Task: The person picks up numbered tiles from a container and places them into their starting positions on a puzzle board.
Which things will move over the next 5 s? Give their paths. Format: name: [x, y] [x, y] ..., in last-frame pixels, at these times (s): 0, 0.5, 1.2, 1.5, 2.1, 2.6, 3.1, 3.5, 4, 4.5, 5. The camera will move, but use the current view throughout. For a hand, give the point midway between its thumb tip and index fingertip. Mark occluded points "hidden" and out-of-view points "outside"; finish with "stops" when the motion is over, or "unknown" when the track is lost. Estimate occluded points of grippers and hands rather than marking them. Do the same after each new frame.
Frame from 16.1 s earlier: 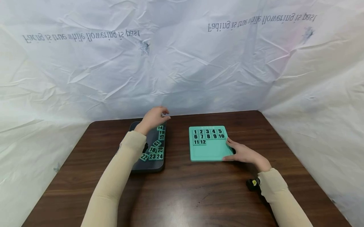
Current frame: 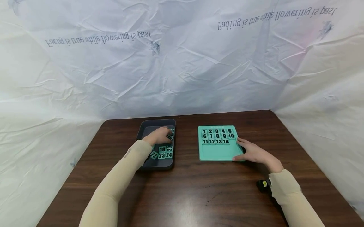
green number 15 tile: [170, 137] [170, 138] [171, 123] [184, 119] [215, 123] [234, 130] [234, 138] [233, 141] stops
left hand: [173, 140] [170, 140] [171, 123] [184, 120] [216, 124] [235, 132] [236, 140] [236, 142] [235, 143] [234, 141] [212, 129]

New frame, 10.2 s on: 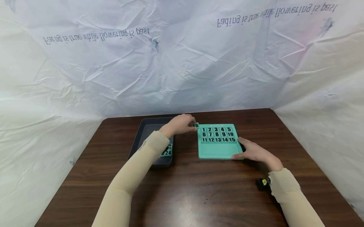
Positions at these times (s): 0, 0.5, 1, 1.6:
green number 16 tile: [196, 125] [204, 140] [205, 145] [205, 145]
left hand: [197, 128] [207, 143] [207, 148] [207, 147]

